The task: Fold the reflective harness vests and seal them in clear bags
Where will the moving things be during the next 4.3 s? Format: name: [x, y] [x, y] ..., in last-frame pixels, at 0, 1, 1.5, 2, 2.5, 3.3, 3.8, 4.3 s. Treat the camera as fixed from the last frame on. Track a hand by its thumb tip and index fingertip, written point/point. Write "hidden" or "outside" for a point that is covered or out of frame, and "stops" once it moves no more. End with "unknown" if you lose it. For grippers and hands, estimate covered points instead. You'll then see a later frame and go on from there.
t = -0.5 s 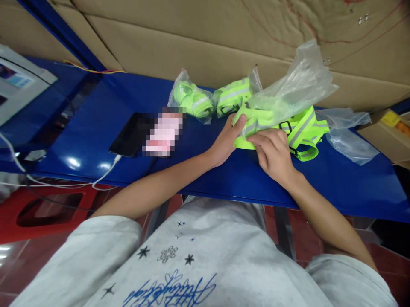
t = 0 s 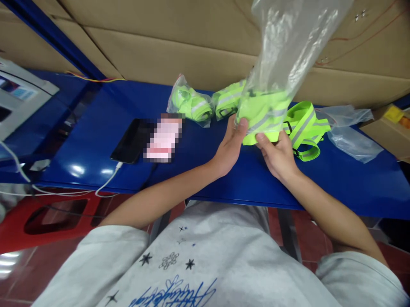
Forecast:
neon reflective harness vest: [263, 115] [250, 106] [260, 110] [261, 161] [266, 158] [269, 164] [268, 165] [264, 168]
clear zip bag: [285, 60] [255, 115] [263, 118] [261, 151] [269, 146] [271, 154] [270, 156] [265, 161]
left hand: [244, 118]/[251, 117] [265, 137]/[264, 132] [256, 112]/[260, 138] [250, 118]/[260, 108] [257, 125]/[260, 122] [261, 134]/[268, 129] [264, 139]/[268, 134] [266, 143]/[257, 141]
right hand: [255, 135]/[258, 123] [261, 135]/[257, 131] [270, 143]/[301, 105] [275, 131]/[268, 131] [291, 119]/[287, 122] [282, 129]/[280, 131] [271, 136]/[272, 136] [261, 141]/[263, 141]

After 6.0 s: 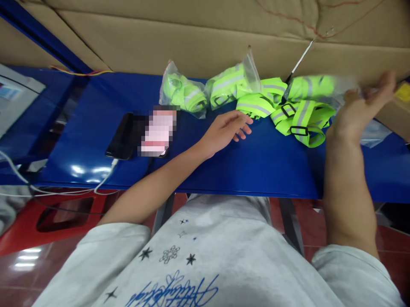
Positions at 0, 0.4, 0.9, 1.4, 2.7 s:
neon reflective harness vest: [261, 99] [261, 99] [254, 127] [280, 117] [258, 114]
left hand: [249, 115]/[251, 125] [248, 128]/[251, 132] [254, 146]/[247, 99] [260, 140]/[257, 120] [254, 146]/[252, 137]
right hand: [343, 86]/[365, 58] [256, 122]/[258, 82] [252, 130]/[250, 109] [292, 117]/[285, 108] [258, 143]/[253, 123]

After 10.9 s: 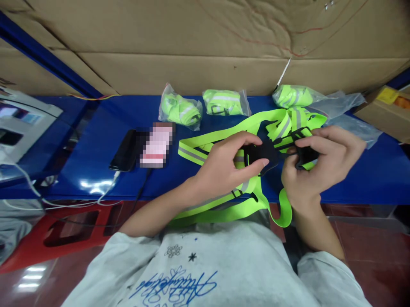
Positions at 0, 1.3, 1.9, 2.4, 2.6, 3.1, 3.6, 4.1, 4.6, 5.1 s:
neon reflective harness vest: [240, 166] [236, 170] [252, 161] [242, 161] [240, 161] [234, 169] [238, 162] [236, 164] [245, 154] [238, 162]
left hand: [268, 162]/[262, 148] [242, 127]/[245, 112] unknown
right hand: [299, 151]/[299, 141] [262, 170]/[249, 161] [278, 112]/[259, 123] [261, 123]/[242, 131] [257, 125]/[243, 141] [240, 141]/[238, 112] [247, 118]/[252, 126] [233, 149]/[234, 124] [254, 114]/[257, 138] [231, 150]/[231, 128]

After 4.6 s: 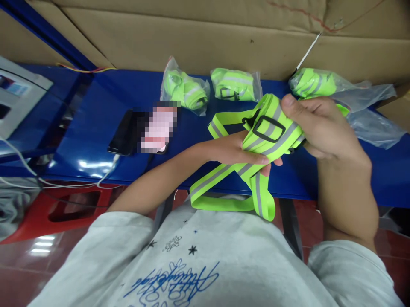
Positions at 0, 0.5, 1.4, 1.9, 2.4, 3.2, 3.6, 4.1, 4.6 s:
neon reflective harness vest: [259, 145] [250, 153] [266, 133] [262, 141] [253, 145] [256, 145] [262, 138] [247, 142] [266, 124]
left hand: [277, 168]/[283, 169] [270, 165]/[275, 163] [284, 158]/[279, 151] [274, 171]/[266, 164] [270, 163]/[264, 152] [269, 166]/[270, 161] [264, 167]/[269, 163] [266, 158]/[268, 153] [267, 168]/[272, 161]
right hand: [278, 98]/[273, 128] [244, 140]/[244, 115] [277, 102]/[278, 109] [270, 108]/[268, 122] [244, 142]/[250, 111] [256, 125]/[257, 126] [269, 106]/[264, 122] [246, 135]/[242, 122] [269, 107]/[270, 97]

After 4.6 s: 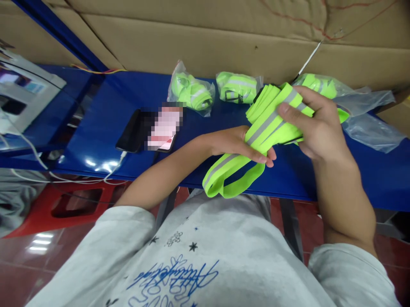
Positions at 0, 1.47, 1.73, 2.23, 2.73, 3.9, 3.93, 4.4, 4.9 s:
neon reflective harness vest: [269, 124] [256, 136] [254, 133] [260, 124] [272, 114] [264, 124] [263, 124] [256, 110] [260, 103]
right hand: [272, 108]/[272, 98] [262, 113]/[255, 108] [264, 114]/[253, 109] [258, 118]/[259, 86] [279, 97]/[272, 106] [267, 103]/[246, 121] [271, 100]/[247, 119] [253, 115]/[259, 106] [267, 105]/[263, 100]

